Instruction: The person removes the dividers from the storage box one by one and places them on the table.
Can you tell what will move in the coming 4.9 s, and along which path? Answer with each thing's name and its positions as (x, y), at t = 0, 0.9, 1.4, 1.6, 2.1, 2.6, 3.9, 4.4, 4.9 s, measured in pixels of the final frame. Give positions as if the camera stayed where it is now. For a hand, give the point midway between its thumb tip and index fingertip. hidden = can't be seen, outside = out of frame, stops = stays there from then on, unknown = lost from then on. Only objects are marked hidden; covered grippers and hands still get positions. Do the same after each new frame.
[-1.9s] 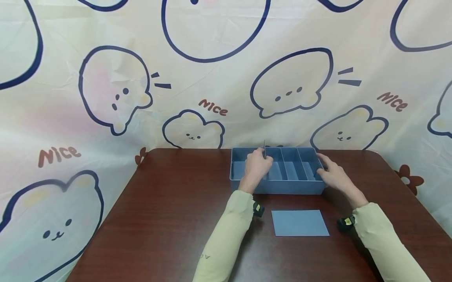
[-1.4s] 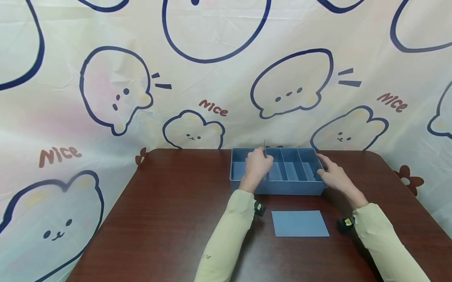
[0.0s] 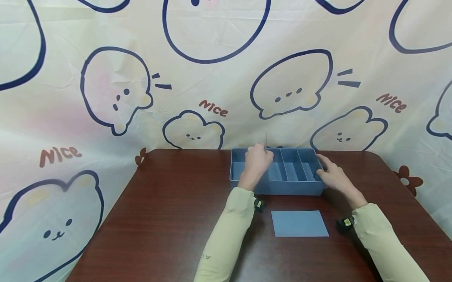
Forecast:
blue plastic divider: (267, 154) (271, 153) (270, 155) (272, 156) (274, 158) (273, 162) (262, 170) (258, 173) (254, 180)
left hand: (262, 152) (264, 143) (260, 147) (260, 148) (261, 150) (259, 152) (252, 159) (250, 162) (247, 169)

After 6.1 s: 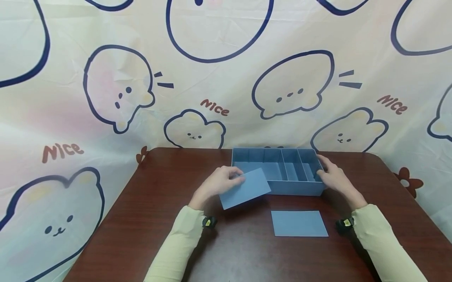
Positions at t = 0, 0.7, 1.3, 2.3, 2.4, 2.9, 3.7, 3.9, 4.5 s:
blue plastic divider: (244, 188) (247, 196) (245, 202) (242, 210) (242, 211) (242, 211) (242, 215) (243, 216) (243, 219)
left hand: (239, 178) (243, 186) (243, 192) (241, 203) (241, 203) (240, 205) (239, 207) (240, 209) (240, 212)

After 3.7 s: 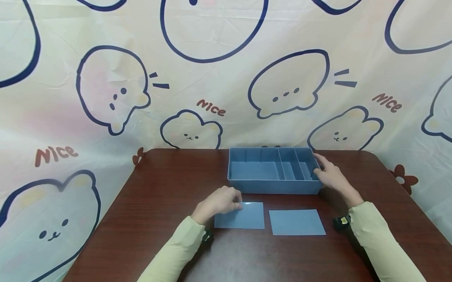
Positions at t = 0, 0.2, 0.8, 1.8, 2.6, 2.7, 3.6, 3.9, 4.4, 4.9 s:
left hand: (237, 207) (238, 210) (238, 212) (242, 203) (254, 190) (256, 188) (271, 162) (275, 157) stops

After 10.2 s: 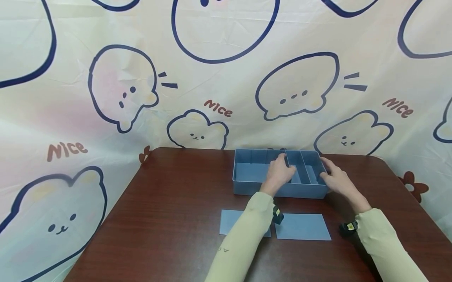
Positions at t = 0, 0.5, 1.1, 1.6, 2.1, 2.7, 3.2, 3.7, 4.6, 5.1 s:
blue plastic divider: (287, 165) (288, 165) (288, 162) (288, 161) (289, 158) (287, 157) (287, 156) (289, 152) (294, 154) (296, 155)
left hand: (284, 160) (285, 158) (285, 156) (284, 154) (285, 152) (283, 150) stops

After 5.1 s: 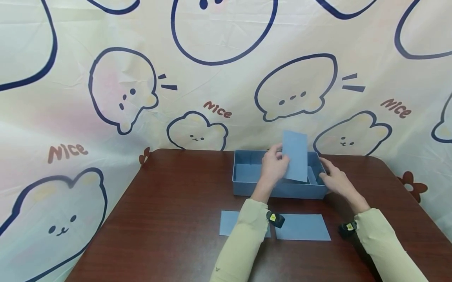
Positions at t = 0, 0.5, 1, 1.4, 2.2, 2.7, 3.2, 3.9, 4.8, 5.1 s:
blue plastic divider: (295, 156) (292, 157) (286, 160) (280, 162) (272, 165) (270, 167) (255, 170) (243, 171) (226, 175) (221, 177)
left hand: (281, 149) (278, 151) (273, 153) (267, 154) (260, 158) (258, 161) (244, 163) (231, 165) (214, 169) (210, 171)

